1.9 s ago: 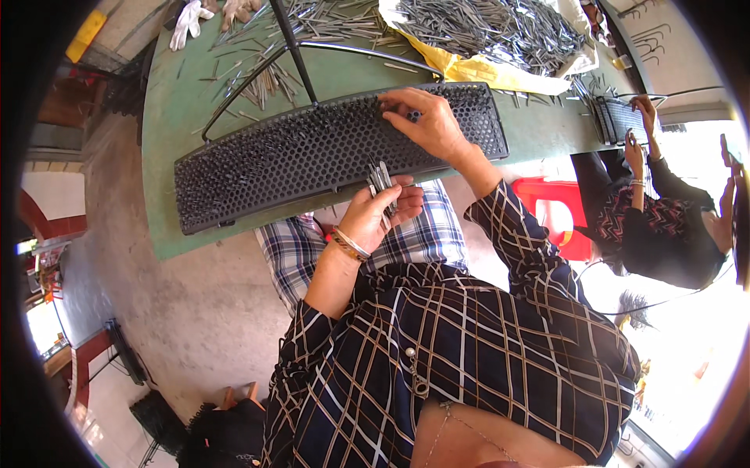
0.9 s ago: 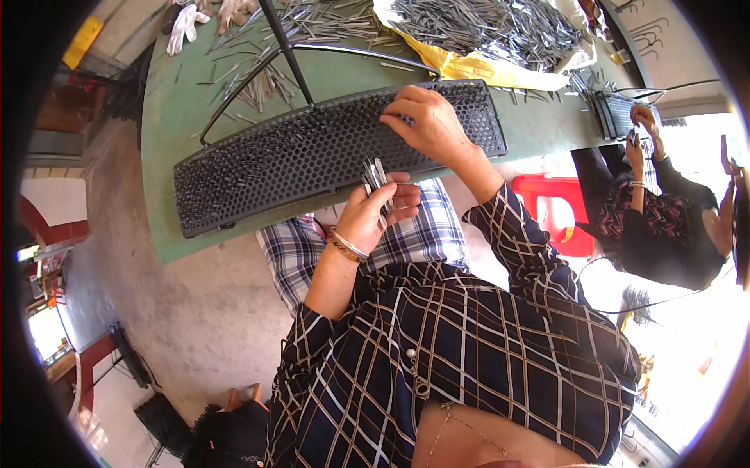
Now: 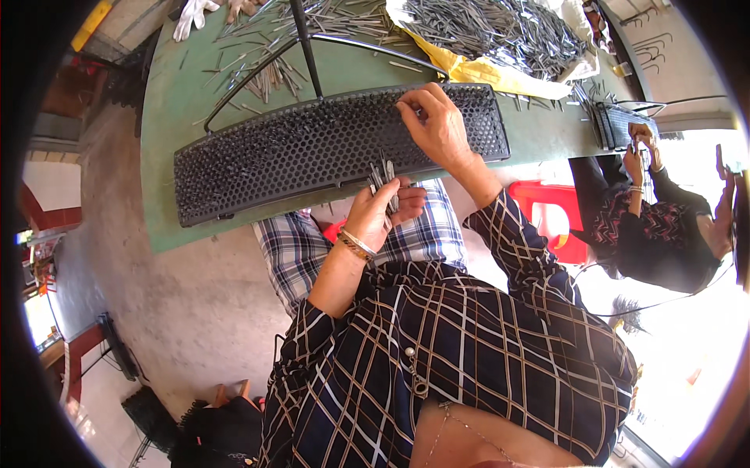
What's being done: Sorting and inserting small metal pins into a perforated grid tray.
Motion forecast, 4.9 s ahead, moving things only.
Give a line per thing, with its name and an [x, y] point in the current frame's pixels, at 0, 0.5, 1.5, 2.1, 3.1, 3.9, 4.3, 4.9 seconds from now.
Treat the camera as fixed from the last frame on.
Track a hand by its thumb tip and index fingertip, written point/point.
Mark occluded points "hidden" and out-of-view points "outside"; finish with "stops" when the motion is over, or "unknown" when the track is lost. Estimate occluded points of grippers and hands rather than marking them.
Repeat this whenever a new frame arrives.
left hand: [396, 180]/[410, 182] [397, 181]/[409, 183] [405, 180]/[413, 177] [408, 176]/[418, 175] [407, 183]/[419, 179] [408, 181]/[421, 178] [408, 181]/[422, 177] [411, 176]/[425, 171]
right hand: [405, 106]/[407, 102] [397, 131]/[400, 125] [402, 120]/[401, 107] [426, 113]/[424, 105] [418, 101]/[415, 91] [420, 102]/[418, 95] [421, 106]/[417, 98] [416, 129]/[414, 121]

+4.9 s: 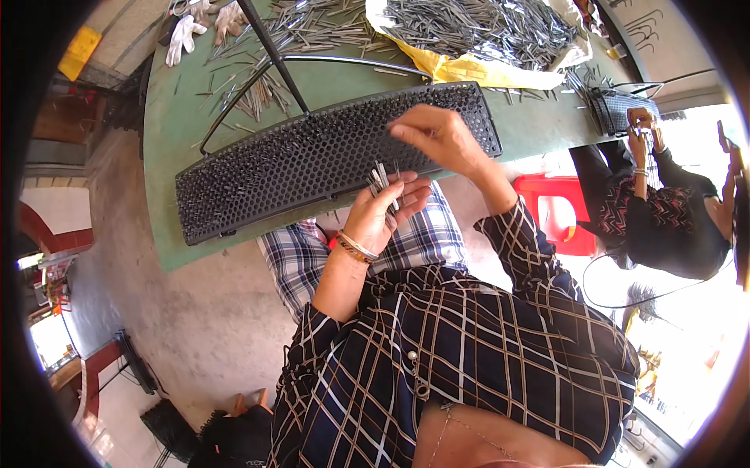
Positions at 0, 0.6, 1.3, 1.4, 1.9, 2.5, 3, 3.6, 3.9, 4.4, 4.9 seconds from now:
bunch of metal pins: [381, 184] [403, 182] [397, 185] [396, 184] [395, 178] [396, 180] [401, 178] [396, 185] [400, 186] [400, 182] [416, 189]
metal pin: hidden hidden hidden hidden [418, 175] [416, 166] [422, 97] hidden hidden hidden hidden
metal pin: hidden hidden hidden hidden hidden hidden [408, 162] [404, 167] [409, 168] [413, 166] [435, 94]
left hand: [400, 183]/[415, 176] [418, 180]/[432, 179] [414, 183]/[429, 180] [418, 181]/[432, 182] [413, 175]/[428, 178] [411, 178]/[418, 180] [418, 176]/[431, 177] [412, 180]/[428, 181] [414, 182]/[431, 183] [419, 175]/[435, 177] [426, 195]/[440, 182]
right hand: [400, 136]/[398, 128] [417, 102]/[414, 91] [411, 167]/[409, 159] [415, 164]/[412, 162] [424, 163]/[417, 157] [427, 163]/[419, 156] [433, 99]/[427, 91] [419, 117]/[411, 104] [422, 115]/[416, 101] [419, 155]/[414, 146] [442, 100]/[444, 88]

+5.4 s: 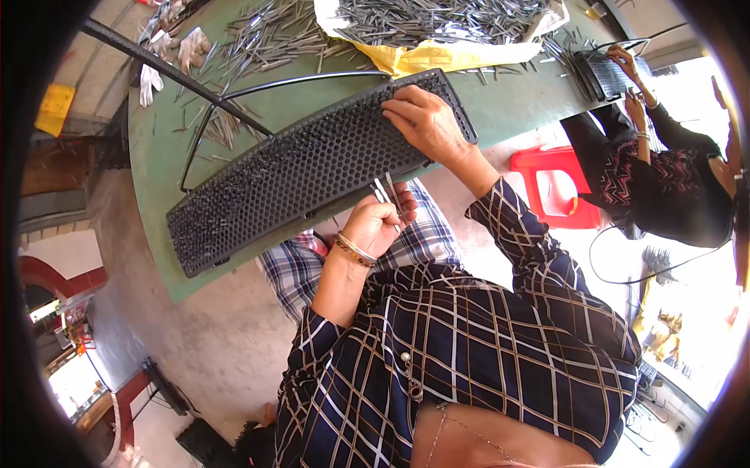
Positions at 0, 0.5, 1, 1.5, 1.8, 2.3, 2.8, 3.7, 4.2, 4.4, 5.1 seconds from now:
bunch of metal pins: [388, 195] [390, 193] [388, 188] [397, 181] [392, 180] [391, 173] [399, 180] stops
metal pin: hidden [405, 190] [409, 165] hidden hidden hidden hidden hidden hidden hidden hidden
metal pin: hidden hidden hidden hidden hidden [412, 143] [401, 97] [403, 94] hidden hidden hidden
left hand: [398, 216]/[407, 188] [406, 203]/[419, 187] [399, 182]/[417, 183] [402, 187]/[416, 183] [400, 184]/[414, 179] [400, 176]/[412, 177] [407, 184]/[423, 186] [411, 188]/[427, 189] stops
right hand: [391, 114]/[387, 101] [395, 182]/[392, 176] [407, 146]/[406, 141] [395, 106]/[392, 94] [397, 154]/[395, 142] [413, 133]/[409, 127] [414, 96]/[410, 91] [414, 98]/[410, 91] [411, 99]/[404, 91] stops

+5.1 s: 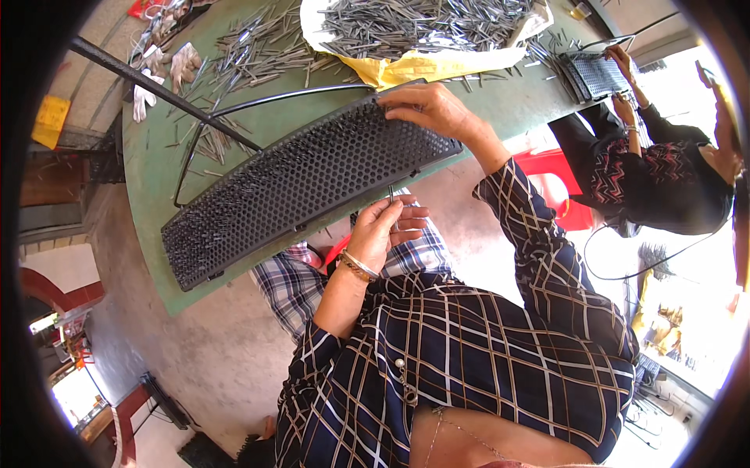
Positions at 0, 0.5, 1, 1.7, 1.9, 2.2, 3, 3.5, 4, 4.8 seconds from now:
left hand: [399, 200]/[415, 200] [397, 195]/[413, 194] [407, 191]/[412, 183] [390, 168]/[395, 160] [376, 91]/[382, 84] [368, 35]/[367, 33] [351, 32]/[338, 41] [366, 27]/[341, 41] [351, 34]/[342, 43] [358, 26]/[358, 43]
right hand: [395, 114]/[389, 104] [399, 126]/[396, 113] [422, 100]/[418, 88] [410, 106]/[404, 93] [407, 53]/[404, 41] [397, 53]/[411, 42] [390, 26]/[408, 34] [368, 39]/[381, 44] [360, 37]/[369, 45] [359, 36]/[368, 36]

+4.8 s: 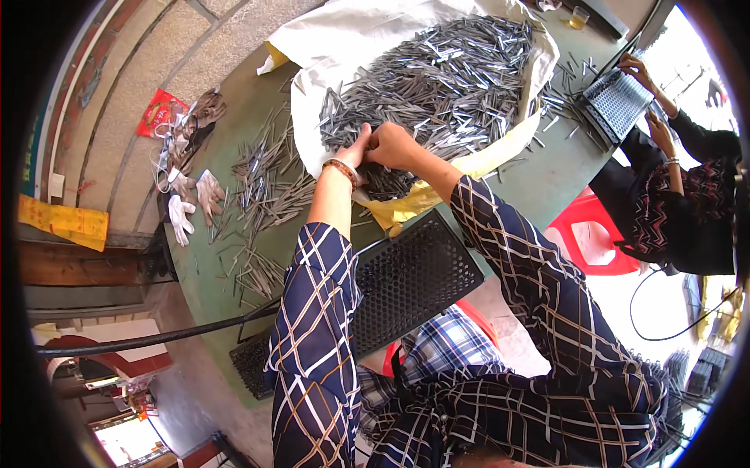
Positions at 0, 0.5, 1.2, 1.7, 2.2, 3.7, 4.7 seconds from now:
thick bunch of metal pins: hidden hidden [365, 119] [362, 121] [356, 129] [396, 161] [371, 124]
left hand: [375, 129]/[381, 144] [380, 132]/[386, 140] [373, 102]/[368, 103] [389, 106]/[382, 103] [387, 119]/[376, 117] [419, 164]/[417, 158] [398, 120]/[394, 121]
right hand: [376, 155]/[385, 148] [407, 120]/[403, 130] [403, 106]/[387, 112] [407, 106]/[389, 109] [398, 116]/[381, 125] [376, 107]/[358, 133] [402, 113]/[388, 117]

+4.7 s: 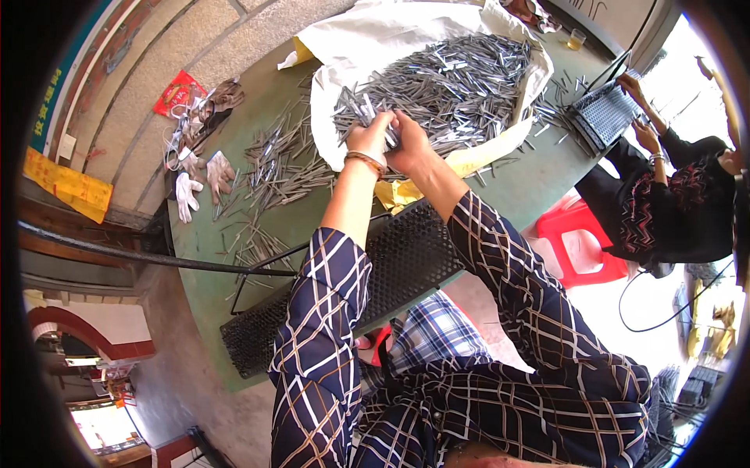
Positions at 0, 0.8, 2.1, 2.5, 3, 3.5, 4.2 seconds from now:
thick bunch of metal pins: [370, 117] [384, 293] [345, 345] [349, 346] [352, 347] [343, 352] [341, 354]
metal pin: hidden hidden [351, 328] [346, 329] [296, 301] hidden hidden
left hand: [395, 114]/[392, 115] [403, 294]/[408, 282] [350, 342]/[359, 331] [360, 342]/[366, 331] [362, 345]/[367, 337] [356, 351]/[360, 344] [351, 352]/[353, 340]
right hand: [399, 110]/[386, 112] [380, 263]/[372, 256] [347, 321]/[341, 313] [343, 320]/[337, 310] [299, 302]/[295, 292] [303, 312]/[297, 304] [308, 288]/[309, 279]

